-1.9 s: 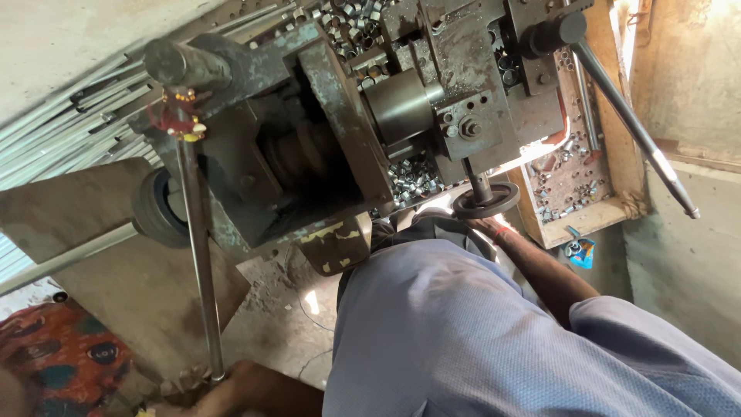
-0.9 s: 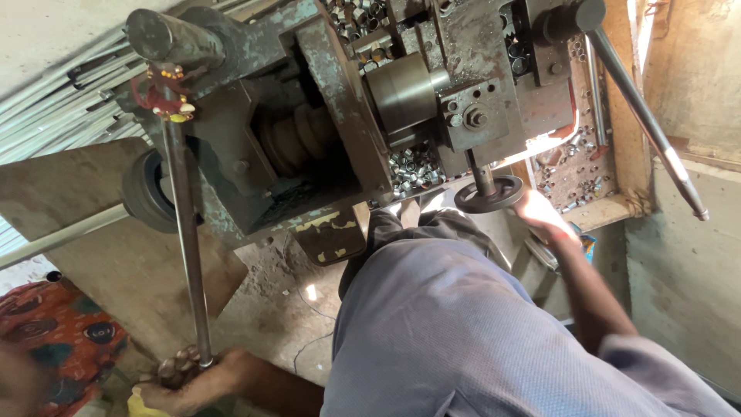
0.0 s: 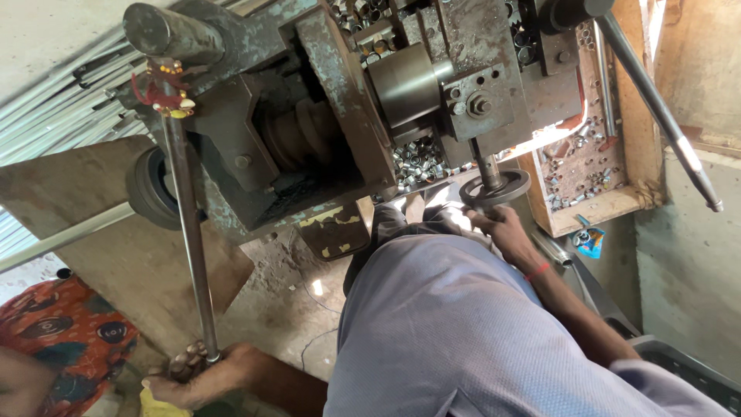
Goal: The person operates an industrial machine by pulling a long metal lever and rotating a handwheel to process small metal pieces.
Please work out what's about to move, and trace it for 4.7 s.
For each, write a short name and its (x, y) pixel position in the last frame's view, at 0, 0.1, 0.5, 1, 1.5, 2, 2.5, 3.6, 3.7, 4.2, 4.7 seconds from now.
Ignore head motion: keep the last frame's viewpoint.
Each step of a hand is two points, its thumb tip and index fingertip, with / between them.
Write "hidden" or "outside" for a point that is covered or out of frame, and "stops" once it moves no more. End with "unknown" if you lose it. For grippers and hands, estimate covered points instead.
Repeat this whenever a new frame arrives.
right hand: (473, 214)/(470, 211) (492, 203)/(486, 214) (543, 177)/(512, 203) (552, 171)/(527, 182) (551, 167)/(539, 167) (529, 170)/(516, 199) (503, 199)/(492, 206) (486, 196)/(483, 206) (525, 178)/(508, 205) (549, 160)/(521, 185) (462, 197)/(465, 209)

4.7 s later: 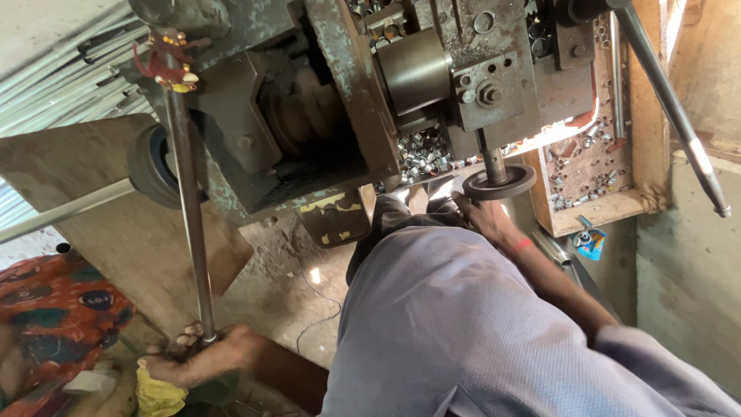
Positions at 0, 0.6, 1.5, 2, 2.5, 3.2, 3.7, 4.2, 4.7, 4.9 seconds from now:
left hand: (146, 367)/(151, 343) (208, 339)/(174, 357) (150, 366)/(153, 343) (225, 328)/(154, 354) (149, 363)/(156, 341) (144, 365)/(153, 340) (149, 358)/(163, 341) (150, 364)/(163, 341) (150, 361)/(153, 340) (203, 329)/(158, 350)
right hand: (465, 192)/(467, 204) (487, 179)/(482, 161) (552, 165)/(517, 177) (563, 156)/(536, 187) (510, 177)/(496, 190) (493, 196)/(482, 195) (530, 173)/(508, 199) (557, 154)/(528, 167) (480, 183)/(478, 182) (509, 195)/(496, 205)

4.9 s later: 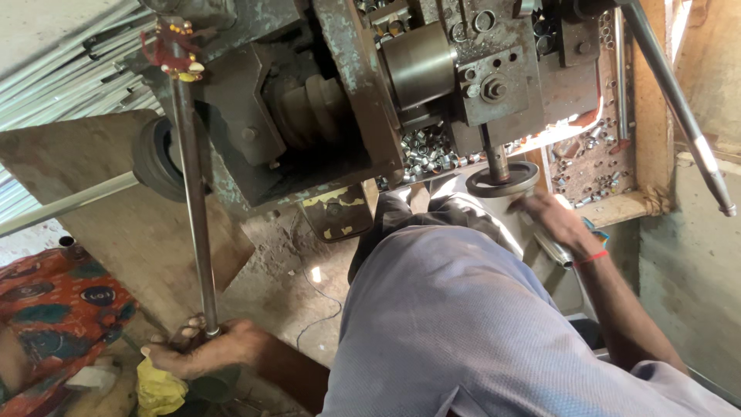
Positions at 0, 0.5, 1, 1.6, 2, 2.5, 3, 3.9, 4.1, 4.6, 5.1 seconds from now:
left hand: (205, 325)/(159, 345) (153, 356)/(160, 336) (187, 351)/(152, 347) (150, 357)/(160, 333) (154, 358)/(161, 336) (177, 358)/(158, 348) (151, 358)/(158, 334) (156, 363)/(162, 335) (148, 360)/(155, 333) (153, 360)/(148, 340) (168, 349)/(146, 354)
right hand: (512, 195)/(498, 205) (482, 196)/(480, 197) (487, 193)/(481, 204) (559, 157)/(536, 151) (468, 190)/(471, 200) (478, 195)/(483, 194) (515, 185)/(502, 187) (562, 159)/(549, 153) (547, 167)/(523, 189) (507, 198)/(496, 200) (480, 192)/(475, 196)

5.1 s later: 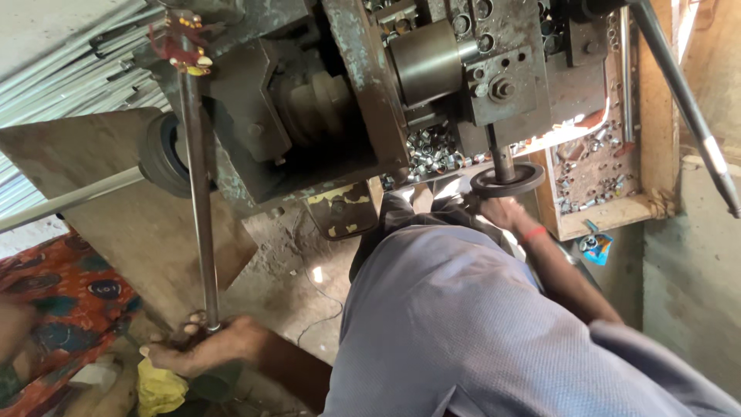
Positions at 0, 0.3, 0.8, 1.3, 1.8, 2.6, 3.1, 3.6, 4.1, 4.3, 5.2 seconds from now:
long metal lever with red thread: (199, 202) (202, 203) (202, 205) (204, 205) (219, 197) (211, 198) (201, 201) stops
left hand: (170, 345)/(148, 351) (153, 353)/(158, 331) (148, 357)/(159, 333) (151, 356)/(159, 332) (171, 350)/(164, 341) (204, 340)/(155, 347) (147, 352)/(161, 328) (147, 350)/(160, 327) (183, 345)/(155, 345) (206, 321)/(159, 350) (152, 353)/(164, 332)
right hand: (483, 193)/(479, 197) (509, 184)/(501, 188) (567, 154)/(530, 176) (518, 178)/(503, 201) (502, 201)/(496, 213) (498, 186)/(493, 185) (568, 158)/(547, 158) (554, 166)/(526, 195) (505, 198)/(491, 207) (482, 189)/(481, 188) (557, 164)/(521, 179)

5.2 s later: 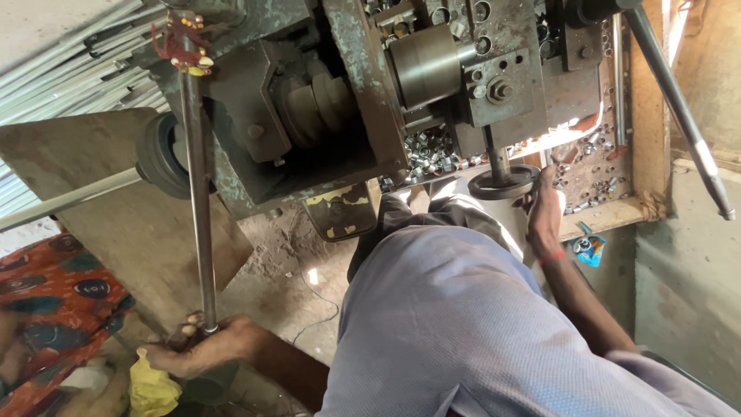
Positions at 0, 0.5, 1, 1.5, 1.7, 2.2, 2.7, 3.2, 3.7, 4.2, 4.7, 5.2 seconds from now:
left hand: (146, 356)/(159, 334) (144, 354)/(151, 331) (151, 356)/(156, 336) (176, 347)/(155, 361) (143, 356)/(163, 337) (146, 358)/(154, 333) (147, 358)/(154, 333) (189, 350)/(149, 351) (202, 326)/(165, 351) (145, 357)/(157, 335) stops
right hand: (552, 167)/(516, 181) (570, 153)/(533, 174) (513, 181)/(507, 177) (486, 186)/(483, 184) (494, 199)/(487, 203) (538, 170)/(512, 183) (564, 160)/(548, 156) (486, 185)/(485, 191) (495, 176)/(494, 178) (502, 183)/(504, 187) (563, 162)/(538, 161) (562, 164)/(534, 189)

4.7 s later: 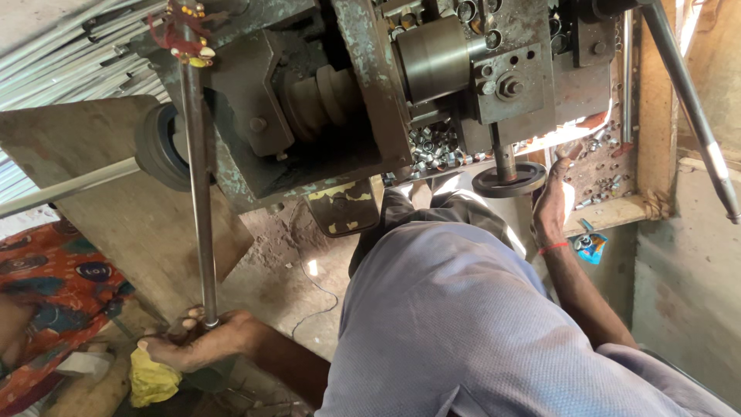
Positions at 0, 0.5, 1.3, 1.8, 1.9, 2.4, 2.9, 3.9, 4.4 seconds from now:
left hand: (148, 349)/(157, 322) (147, 347)/(157, 324) (200, 316)/(164, 342) (149, 345)/(161, 323) (147, 345)/(161, 325) (161, 345)/(153, 329) (151, 352)/(160, 326) (207, 317)/(161, 346) (190, 322)/(157, 338)
right hand: (568, 158)/(543, 157) (567, 161)/(538, 186) (502, 177)/(493, 178) (517, 184)/(503, 186) (497, 190)/(491, 190) (569, 154)/(528, 177) (567, 161)/(534, 172) (485, 183)/(484, 182) (482, 193)/(481, 203)

